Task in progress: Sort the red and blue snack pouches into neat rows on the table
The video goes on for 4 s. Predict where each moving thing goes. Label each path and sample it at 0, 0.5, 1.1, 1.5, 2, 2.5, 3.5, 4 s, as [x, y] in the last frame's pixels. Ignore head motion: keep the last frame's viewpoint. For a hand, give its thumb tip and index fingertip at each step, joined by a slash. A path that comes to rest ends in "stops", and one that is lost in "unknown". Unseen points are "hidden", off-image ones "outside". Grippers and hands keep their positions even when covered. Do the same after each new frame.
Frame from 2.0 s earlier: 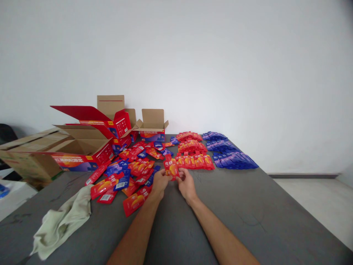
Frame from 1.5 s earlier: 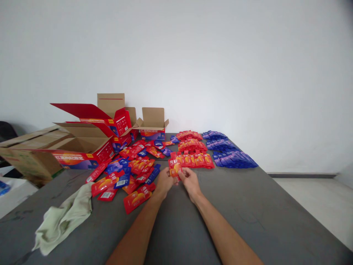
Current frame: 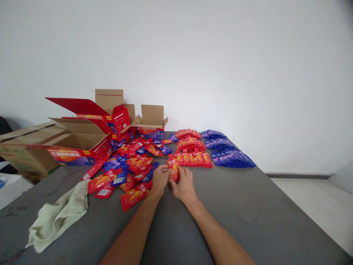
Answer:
red snack pouch: [174, 172] [179, 167] [191, 156] stops
red snack pouch: [135, 196] [135, 196] [135, 196] [135, 196] [135, 196] [130, 197] [174, 185] [176, 185]
left hand: [173, 169]/[171, 167] [176, 169]/[178, 165] [177, 172]/[176, 167] [175, 173]/[175, 168] [170, 178]/[173, 173] [153, 185]/[155, 182] [173, 167]/[171, 173] [174, 166]/[173, 173]
right hand: [172, 179]/[178, 167] [178, 175]/[182, 165] [189, 162]/[193, 156] [188, 160]/[195, 158] [180, 168]/[183, 165] [169, 181]/[168, 180] [178, 171]/[176, 178] [180, 170]/[178, 177]

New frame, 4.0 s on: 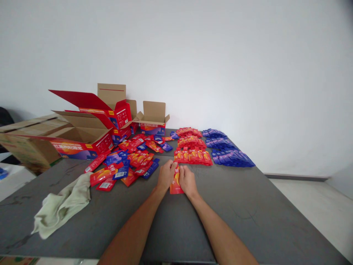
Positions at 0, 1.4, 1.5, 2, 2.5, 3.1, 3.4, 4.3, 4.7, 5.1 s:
red snack pouch: [176, 181] [189, 155] [189, 154] [193, 155] [194, 156] [196, 157] [196, 157] [196, 157] [196, 157] hidden
red snack pouch: [142, 160] [142, 160] [142, 160] [142, 160] [142, 160] [142, 160] [142, 159] [168, 161] [174, 164] [168, 165]
left hand: [175, 162]/[174, 169] [174, 168]/[175, 165] [173, 169]/[175, 165] [173, 169]/[175, 167] [172, 170]/[176, 167] [162, 167]/[166, 164] [149, 162]/[149, 160] [162, 158]/[166, 160] [164, 158]/[164, 153] [165, 157]/[166, 163]
right hand: [181, 167]/[179, 173] [191, 158]/[190, 158] [192, 157]/[192, 155] [191, 157]/[192, 155] [193, 157]/[194, 157] [174, 168]/[173, 170] [173, 169]/[172, 172] [182, 160]/[173, 165] [179, 166]/[178, 165] [171, 171]/[169, 169]

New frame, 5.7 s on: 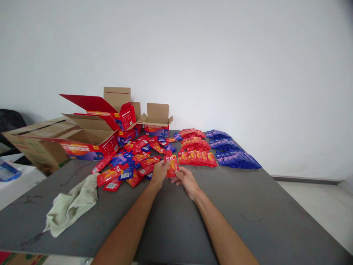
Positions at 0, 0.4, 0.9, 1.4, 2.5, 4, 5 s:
red snack pouch: [172, 166] [175, 164] [178, 160] [185, 158] [186, 158] hidden hidden
red snack pouch: [147, 170] [147, 170] [147, 170] [147, 170] [149, 168] [174, 170] [175, 167]
left hand: [171, 161]/[171, 166] [178, 170]/[177, 166] [176, 166]/[176, 162] [183, 164]/[184, 157] [164, 168]/[164, 163] [169, 161]/[170, 163] [177, 170]/[175, 170]
right hand: [175, 171]/[173, 172] [177, 171]/[177, 170] [182, 168]/[182, 171] [189, 160]/[187, 165] [181, 165]/[179, 172] [178, 166]/[176, 168] [175, 170]/[175, 174]

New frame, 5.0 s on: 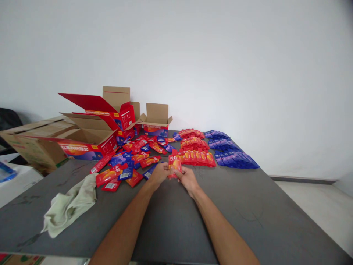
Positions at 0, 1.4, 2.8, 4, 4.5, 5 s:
red snack pouch: [175, 166] [176, 162] [206, 157] [208, 158] [208, 158] hidden
red snack pouch: [150, 161] [150, 161] [150, 161] [155, 161] [160, 164] [169, 167]
blue snack pouch: [150, 173] [150, 173] [150, 173] [155, 169] [162, 171] [154, 177]
left hand: [177, 170]/[175, 170] [175, 168]/[175, 166] [174, 171]/[176, 168] [158, 167]/[158, 161] [160, 166]/[157, 163] [166, 166]/[167, 163]
right hand: [175, 169]/[174, 174] [179, 167]/[178, 171] [210, 158]/[211, 158] [176, 170]/[173, 171] [174, 173]/[170, 173] [176, 167]/[174, 166]

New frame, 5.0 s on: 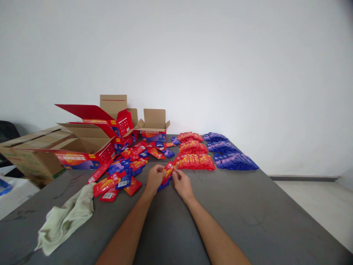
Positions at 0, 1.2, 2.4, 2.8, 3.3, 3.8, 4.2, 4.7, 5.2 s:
red snack pouch: [167, 173] [172, 191] [175, 176] [174, 174] [178, 164] [198, 158] [201, 160] stops
left hand: [164, 172]/[165, 169] [172, 173]/[171, 174] [176, 177]/[176, 176] [174, 173]/[174, 174] [172, 171]/[172, 168] [173, 175]/[175, 170] stops
right hand: [174, 172]/[172, 172] [172, 174]/[172, 177] [179, 170]/[178, 176] [179, 171]/[178, 175] [184, 170]/[183, 174] [202, 162]/[201, 164] [203, 160]/[202, 164] [200, 164]/[200, 166] [197, 163]/[196, 169]

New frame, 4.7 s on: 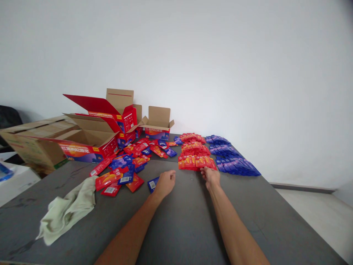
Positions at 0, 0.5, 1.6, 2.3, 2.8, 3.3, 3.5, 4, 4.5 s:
red snack pouch: [158, 151] [158, 151] [156, 153] [168, 167] [174, 164] [182, 162] [192, 158] [197, 162] [196, 164]
left hand: [176, 175]/[178, 172] [175, 176]/[178, 172] [153, 164]/[157, 159] [164, 164]/[165, 167] [175, 168]/[173, 168] [175, 172]/[177, 171] [175, 175]/[177, 171] [175, 176]/[177, 172] [171, 176]/[175, 174]
right hand: [204, 166]/[203, 168] [201, 165]/[199, 171] [161, 158]/[159, 158] [179, 166]/[174, 162] [176, 173]/[176, 177] [188, 168]/[185, 173] [196, 161]/[194, 166] [198, 162]/[197, 167] [177, 169]/[178, 173]

